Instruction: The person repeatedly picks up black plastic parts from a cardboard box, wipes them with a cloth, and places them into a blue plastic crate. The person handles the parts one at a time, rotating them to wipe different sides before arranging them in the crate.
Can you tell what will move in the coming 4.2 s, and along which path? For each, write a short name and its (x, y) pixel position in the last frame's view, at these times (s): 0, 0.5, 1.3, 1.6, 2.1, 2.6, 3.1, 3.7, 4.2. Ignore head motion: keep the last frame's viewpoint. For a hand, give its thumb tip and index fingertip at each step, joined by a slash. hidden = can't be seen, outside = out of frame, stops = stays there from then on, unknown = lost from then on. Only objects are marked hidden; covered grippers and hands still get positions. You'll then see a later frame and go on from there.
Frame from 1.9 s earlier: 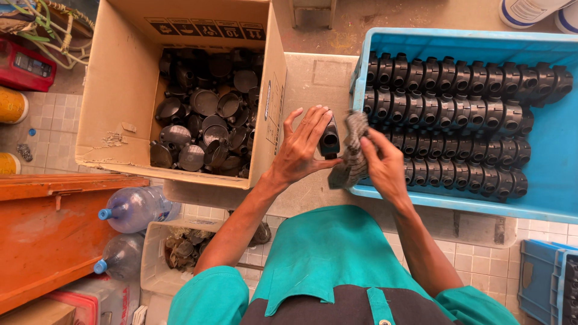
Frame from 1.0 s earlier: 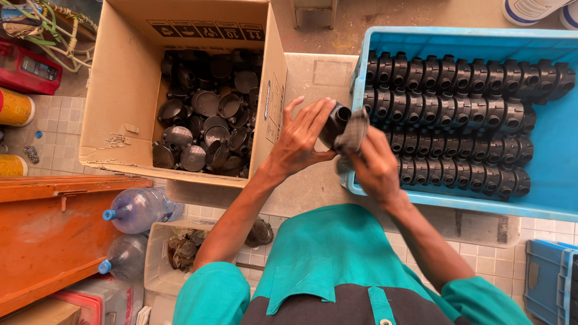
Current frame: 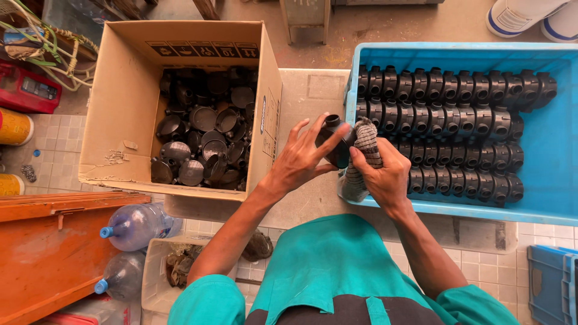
round black plastic part with spouts: (336, 142) (336, 147) (340, 136) (348, 138) (342, 136) (347, 134) (338, 133) (344, 142) (350, 138)
grey checked cloth: (361, 158) (360, 159) (366, 161) (372, 162) (365, 144) (371, 150) (370, 147) (369, 175) (375, 161)
left hand: (340, 165)/(346, 125) (346, 161)/(346, 133) (352, 162)/(335, 110) (347, 154)/(361, 122) (340, 152)/(356, 123) (347, 145)/(362, 123) (345, 153)/(346, 115) (343, 158)/(352, 119) (345, 160)/(361, 125)
right hand: (352, 148)/(360, 148) (357, 156)/(356, 142) (360, 151)/(365, 144) (364, 145)/(368, 146) (367, 143)/(365, 123) (367, 143)/(378, 132) (360, 152)/(370, 130) (356, 161)/(363, 156) (387, 130)/(377, 130)

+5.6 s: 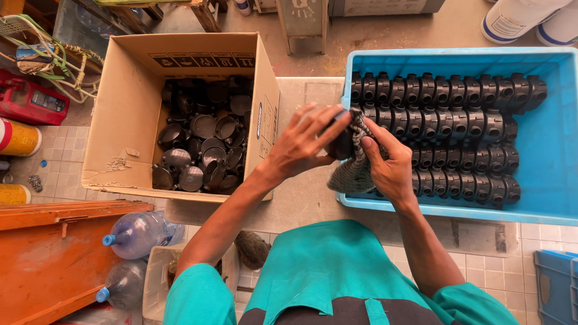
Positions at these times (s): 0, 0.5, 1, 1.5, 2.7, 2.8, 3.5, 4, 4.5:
round black plastic part with spouts: (341, 137) (339, 131) (330, 131) (332, 137) (336, 140) (335, 140) (308, 136) (312, 143) (359, 152)
grey checked cloth: (356, 158) (361, 160) (356, 146) (354, 146) (359, 150) (359, 150) (351, 166) (347, 175) (347, 175)
left hand: (341, 151)/(354, 117) (337, 140)/(352, 121) (326, 139)/(339, 118) (339, 156)/(331, 111) (343, 159)/(335, 117) (341, 161)/(331, 118) (322, 162)/(290, 114) (326, 171)/(291, 114) (342, 175)/(343, 145)
right hand: (363, 137)/(363, 119) (358, 148)/(365, 136) (351, 146)/(359, 136) (347, 153)/(357, 137) (344, 159)/(357, 145) (342, 159)/(359, 147) (326, 183)/(322, 163) (315, 174)/(338, 137) (373, 160)/(386, 131)

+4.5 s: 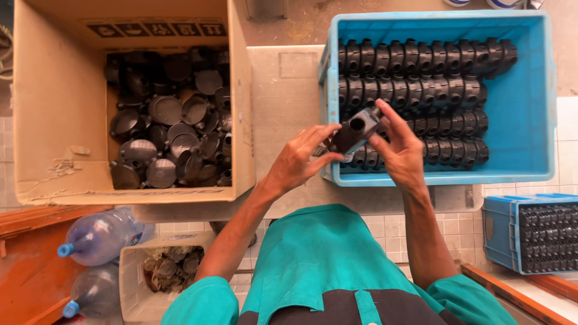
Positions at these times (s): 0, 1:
round black plastic part with spouts: (356, 131) (498, 101)
left hand: (341, 157)/(341, 125) (480, 117)/(497, 92)
right hand: (369, 138)/(382, 106) (494, 116)/(509, 90)

